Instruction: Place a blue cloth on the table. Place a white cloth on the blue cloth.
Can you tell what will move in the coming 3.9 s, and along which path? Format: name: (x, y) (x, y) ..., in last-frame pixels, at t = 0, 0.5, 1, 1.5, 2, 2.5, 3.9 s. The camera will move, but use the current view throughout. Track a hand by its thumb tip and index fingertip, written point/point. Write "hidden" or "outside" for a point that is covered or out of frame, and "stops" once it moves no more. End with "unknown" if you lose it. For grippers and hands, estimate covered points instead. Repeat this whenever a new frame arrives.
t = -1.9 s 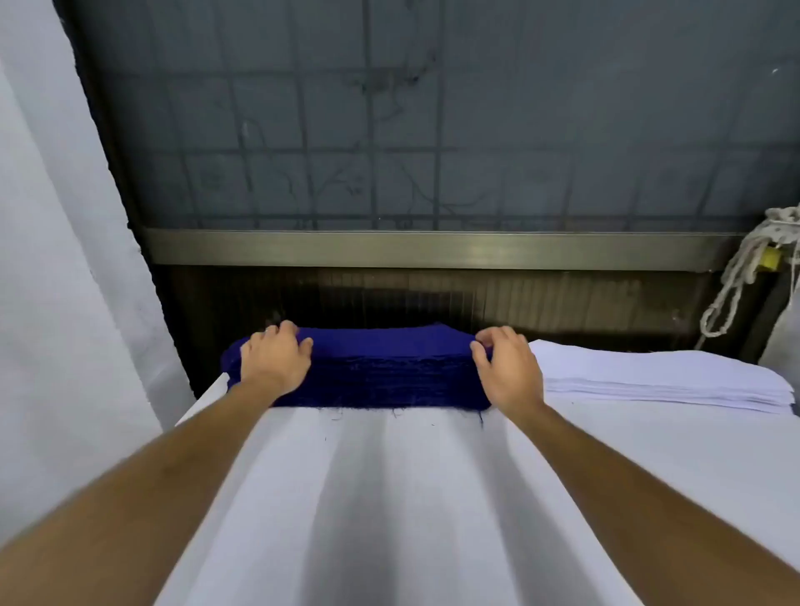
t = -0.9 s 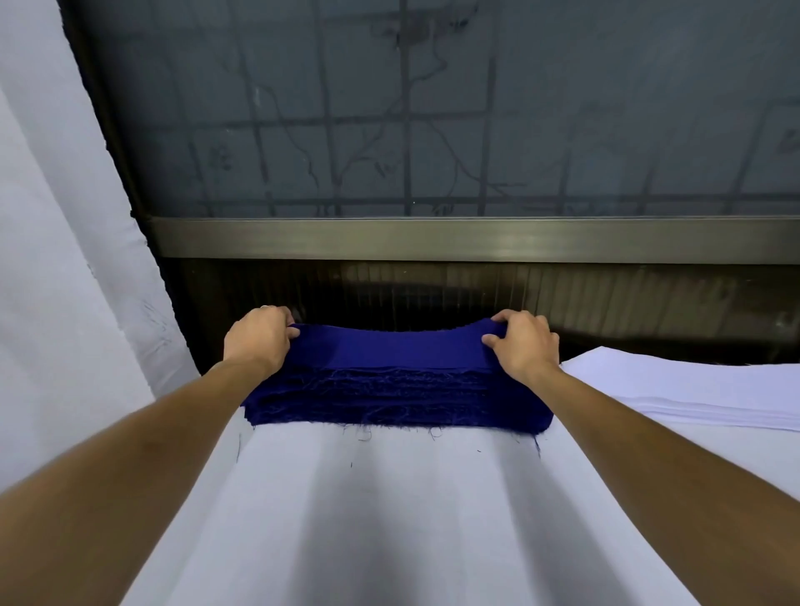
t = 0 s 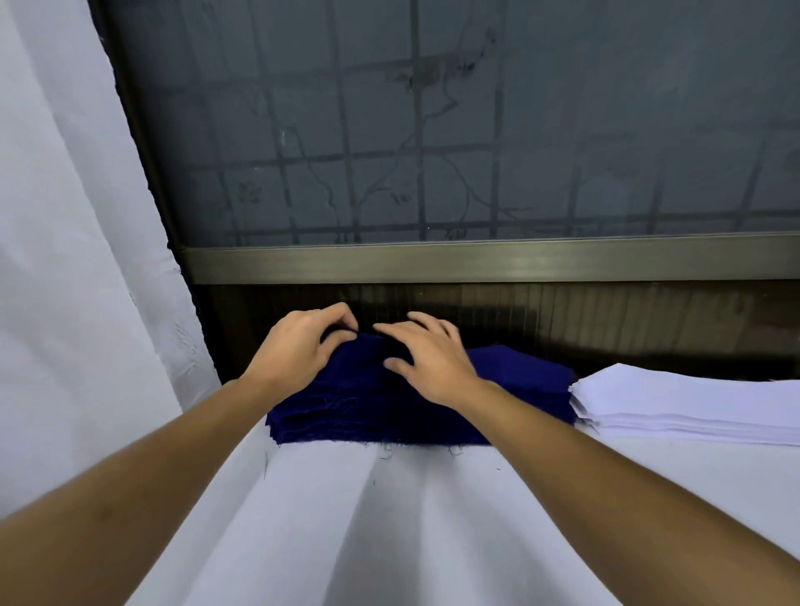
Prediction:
blue cloth strip: (388, 352) (409, 346) (491, 459) (509, 531) (503, 526) (505, 543) (505, 543)
white cloth strip: (710, 396) (710, 396) (710, 396) (710, 396) (710, 396) (710, 396) (746, 394)
left hand: (351, 330)/(358, 330) (310, 298)/(301, 297) (351, 438)/(350, 448) (344, 516)/(343, 509) (340, 512)/(337, 518) (340, 506)/(334, 492) (598, 358)/(600, 372)
right hand: (388, 356)/(379, 327) (506, 349)/(517, 357) (717, 504)/(735, 542) (740, 564)/(743, 575) (765, 570)/(749, 577) (752, 550)/(738, 554) (702, 401)/(698, 390)

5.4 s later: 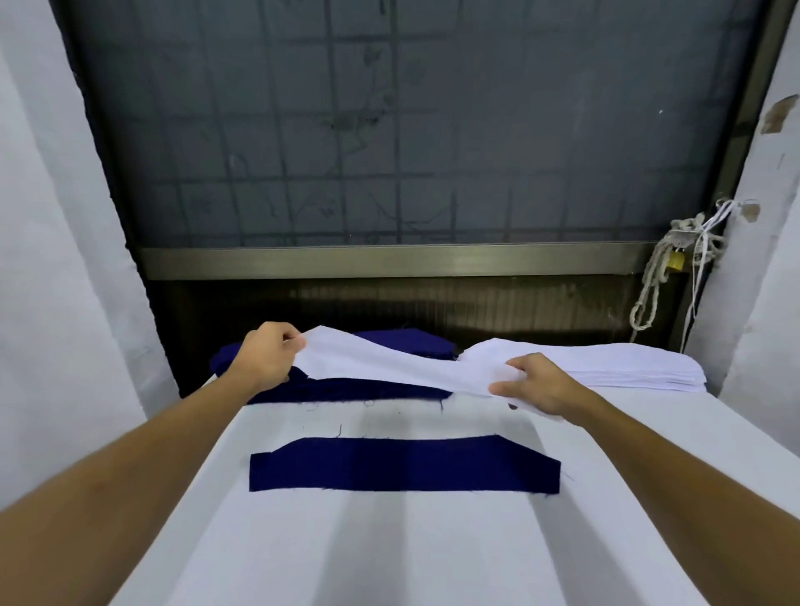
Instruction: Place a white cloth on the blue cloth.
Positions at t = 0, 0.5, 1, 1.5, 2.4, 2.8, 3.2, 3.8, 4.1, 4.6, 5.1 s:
white cloth strip: (419, 371) (403, 447) (406, 459) (403, 460) (445, 461) (445, 461) (445, 461) (445, 461) (445, 461) (445, 461) hidden
white cloth strip: (588, 357) (588, 357) (588, 357) (588, 357) (588, 357) (583, 353) (577, 348) (464, 332) (410, 370) (394, 441) (399, 457)
left hand: (297, 340)/(301, 348) (294, 421)/(275, 435) (293, 434)/(270, 452) (282, 436)/(265, 450) (491, 343)/(480, 346) (490, 342)/(481, 346) (497, 326)/(494, 330) (396, 305)/(389, 311) (330, 344)/(320, 352) (288, 416)/(280, 431) (291, 430)/(279, 445)
right hand: (491, 390)/(511, 400) (513, 432)/(532, 448) (519, 444)/(522, 442) (537, 449)/(523, 439) (532, 345)/(534, 346) (530, 348)/(536, 346) (509, 333)/(506, 328) (520, 348)/(529, 359) (488, 397)/(501, 396) (481, 429)/(493, 432) (512, 440)/(501, 434)

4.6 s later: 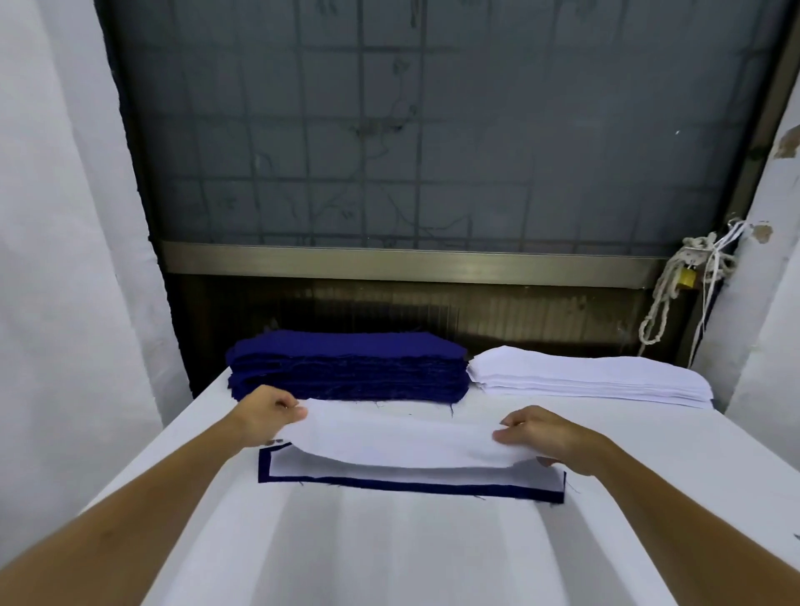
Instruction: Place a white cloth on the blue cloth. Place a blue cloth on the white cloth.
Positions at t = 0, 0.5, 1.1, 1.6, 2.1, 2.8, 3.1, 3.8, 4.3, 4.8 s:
white cloth strip: (406, 441) (409, 458) (412, 464) (409, 464) (403, 466) (403, 466) (403, 466) (403, 466) (403, 466) hidden
blue cloth strip: (348, 344) (348, 344) (348, 344) (348, 344) (348, 344) (354, 346) (356, 344) (354, 327) (379, 346) (417, 454)
left hand: (304, 412)/(295, 427) (305, 426)/(292, 440) (311, 429)/(293, 442) (308, 436)/(296, 438) (305, 328)/(298, 328) (284, 342)/(271, 336) (281, 333)/(274, 333) (269, 305)/(264, 306) (287, 318)/(276, 332) (308, 421)/(292, 442)
right hand: (494, 433)/(505, 437) (523, 446)/(512, 440) (538, 461)/(526, 459) (537, 456)/(528, 458) (456, 350)/(451, 351) (425, 337)/(433, 328) (428, 328)/(430, 329) (443, 314)/(442, 314) (487, 330)/(491, 340) (531, 426)/(536, 439)

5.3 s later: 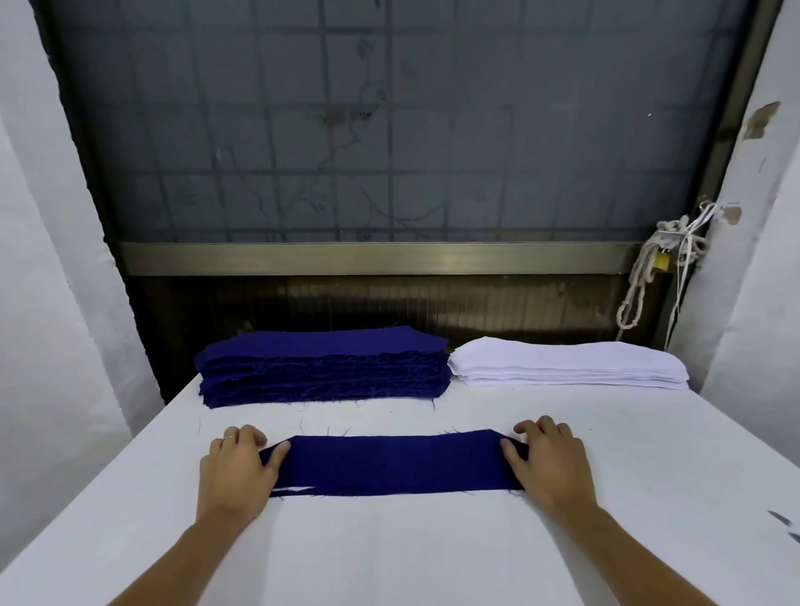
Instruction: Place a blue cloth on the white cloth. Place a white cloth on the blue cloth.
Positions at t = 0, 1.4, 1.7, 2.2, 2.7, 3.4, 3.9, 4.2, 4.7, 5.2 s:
blue cloth strip: (395, 464) (535, 422) (569, 418) (570, 417) (568, 416) (582, 416) stops
left hand: (282, 442)/(264, 447) (445, 380)/(442, 389) (480, 376)/(474, 390) (479, 392)/(474, 396) (474, 401)/(476, 399) (470, 399)/(471, 397) (300, 310)/(298, 313) (255, 337)/(248, 345) (255, 342)/(245, 344) (252, 329)/(247, 326)
right hand: (510, 438)/(515, 434) (667, 404)/(650, 405) (697, 410)/(680, 403) (695, 414)/(689, 411) (694, 417)/(674, 415) (597, 395)/(590, 396) (423, 326)/(423, 325) (397, 332)/(406, 324) (402, 331)/(406, 319) (409, 316)/(410, 316)

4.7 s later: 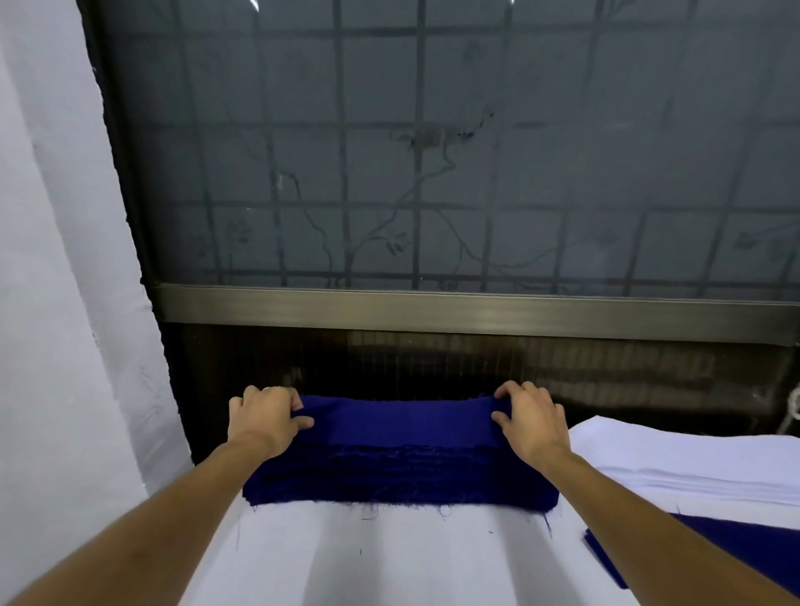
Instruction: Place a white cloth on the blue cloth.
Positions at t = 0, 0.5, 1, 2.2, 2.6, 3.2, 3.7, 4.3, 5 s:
blue cloth strip: (400, 422) (399, 419) (402, 402) (513, 603) (523, 601) outside stops
white cloth strip: (706, 451) (706, 451) (706, 451) (706, 451) (706, 451) (706, 451) (706, 451) (755, 452) (766, 456)
left hand: (308, 415)/(297, 418) (308, 400)/(301, 396) (297, 380)/(288, 369) (377, 588)/outside (397, 601)/outside (395, 549)/(384, 563) (601, 425)/(596, 436) (604, 431)/(591, 435) (657, 422)/(651, 425)
right hand: (495, 409)/(498, 391) (506, 391)/(504, 388) (519, 377)/(520, 376) outside outside outside (750, 488)/(743, 486) (693, 452)/(688, 446) (662, 430)/(654, 410)

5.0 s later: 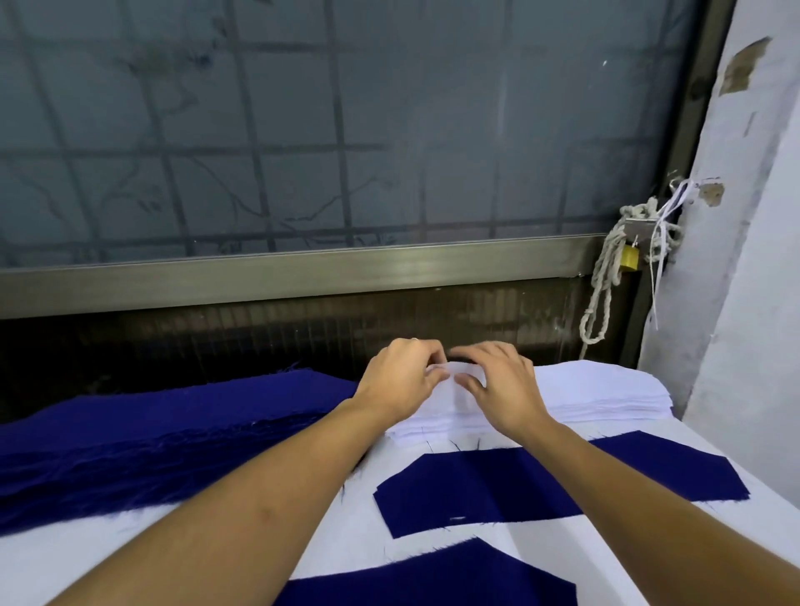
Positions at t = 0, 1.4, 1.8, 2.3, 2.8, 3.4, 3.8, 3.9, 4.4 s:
white cloth strip: (544, 381) (323, 569) outside outside outside outside stops
left hand: (445, 364)/(439, 368) (123, 567)/(94, 598) (135, 596)/outside (125, 605)/outside outside (153, 551)/(152, 540) (388, 382)/(385, 390) (409, 378)/(400, 387) (420, 378)/(407, 384)
right hand: (458, 372)/(455, 353) (485, 558)/(511, 582) (513, 588)/outside (531, 585)/outside (543, 579)/(538, 586) (529, 535)/(515, 536) (506, 424)/(501, 416) (495, 411)/(493, 399) (481, 388)/(484, 382)

